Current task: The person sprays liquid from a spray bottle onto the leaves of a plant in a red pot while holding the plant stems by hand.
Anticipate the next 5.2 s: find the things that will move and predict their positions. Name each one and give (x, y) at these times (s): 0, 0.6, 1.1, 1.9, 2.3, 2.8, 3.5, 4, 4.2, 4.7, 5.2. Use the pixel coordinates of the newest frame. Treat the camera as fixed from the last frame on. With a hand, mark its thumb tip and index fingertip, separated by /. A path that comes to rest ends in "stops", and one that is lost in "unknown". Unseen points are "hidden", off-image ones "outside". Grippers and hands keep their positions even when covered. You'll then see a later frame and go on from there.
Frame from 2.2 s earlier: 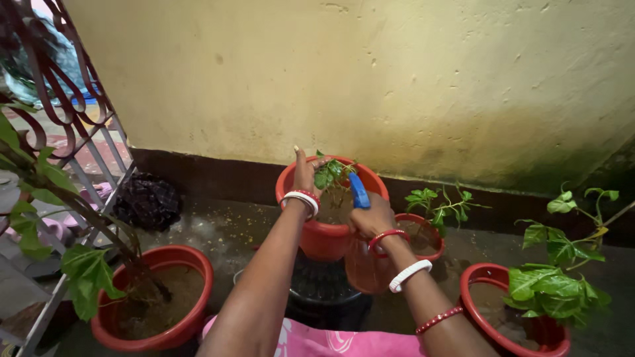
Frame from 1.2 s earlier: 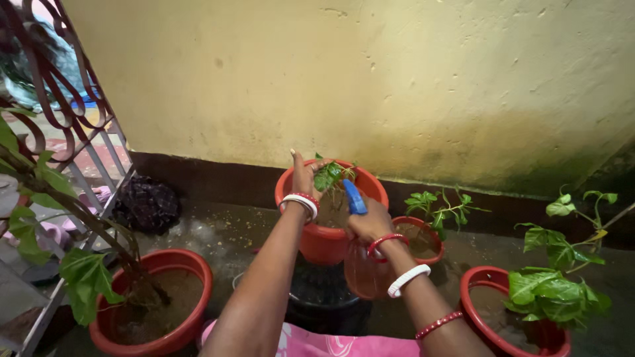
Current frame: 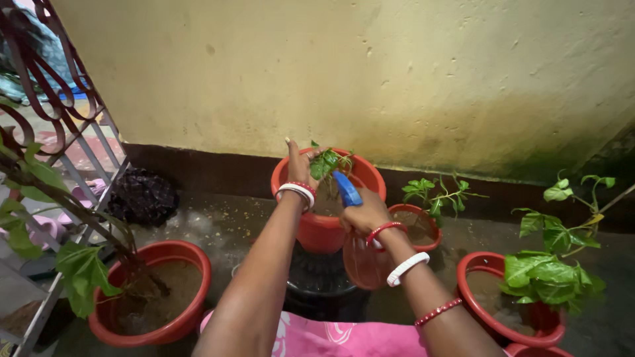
orange spray bottle with blue nozzle: (359, 244) (365, 237) (363, 234) (364, 232) (364, 232) (363, 231) (362, 227) (364, 229) (367, 229) (373, 232) (373, 233)
left hand: (287, 141)/(326, 148) (287, 140)/(329, 148) (286, 136)/(322, 143) (281, 132)/(325, 141) (282, 132)/(323, 143) (282, 132)/(324, 143) (281, 132)/(319, 142) (286, 131)/(326, 138) (289, 131)/(331, 140) (298, 131)/(336, 142) (298, 133)/(332, 143)
right hand: (346, 223)/(348, 210) (355, 211)/(355, 205) (352, 211)/(354, 203) (352, 212)/(354, 207) (355, 216)/(350, 195) (353, 212)/(353, 201) (351, 203)/(351, 202) (354, 203)/(353, 205) (356, 208)/(358, 209) (361, 211)/(367, 201) (359, 212)/(365, 189)

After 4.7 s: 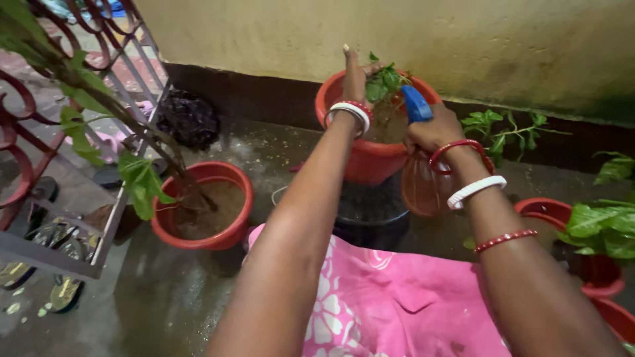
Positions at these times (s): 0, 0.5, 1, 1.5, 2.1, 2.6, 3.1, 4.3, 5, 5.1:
left hand: (344, 49)/(387, 63) (344, 51)/(383, 64) (335, 63)/(380, 76) (336, 68)/(375, 79) (336, 64)/(375, 77) (336, 64)/(376, 76) (334, 62)/(375, 74) (335, 66)/(375, 79) (331, 59)/(374, 72) (331, 59)/(374, 73)
right hand: (411, 142)/(419, 131) (409, 143)/(417, 118) (409, 149)/(413, 145) (407, 151)/(412, 146) (407, 143)/(409, 141) (407, 144)/(409, 144) (405, 151)/(407, 145) (402, 157)/(402, 149) (404, 151)/(405, 146) (403, 152)/(404, 144)

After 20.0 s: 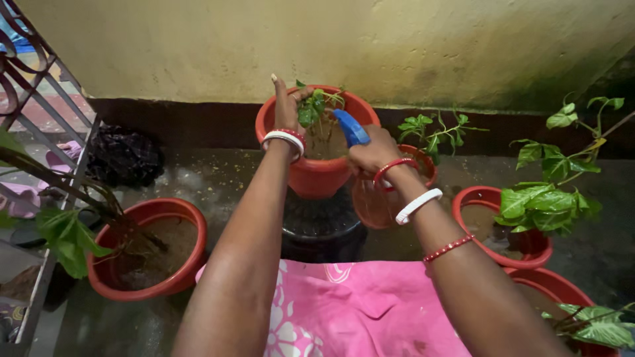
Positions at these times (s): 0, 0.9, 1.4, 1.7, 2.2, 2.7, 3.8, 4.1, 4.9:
left hand: (271, 79)/(316, 90) (271, 79)/(314, 90) (271, 80)/(313, 90) (270, 82)/(313, 93) (275, 87)/(315, 97) stops

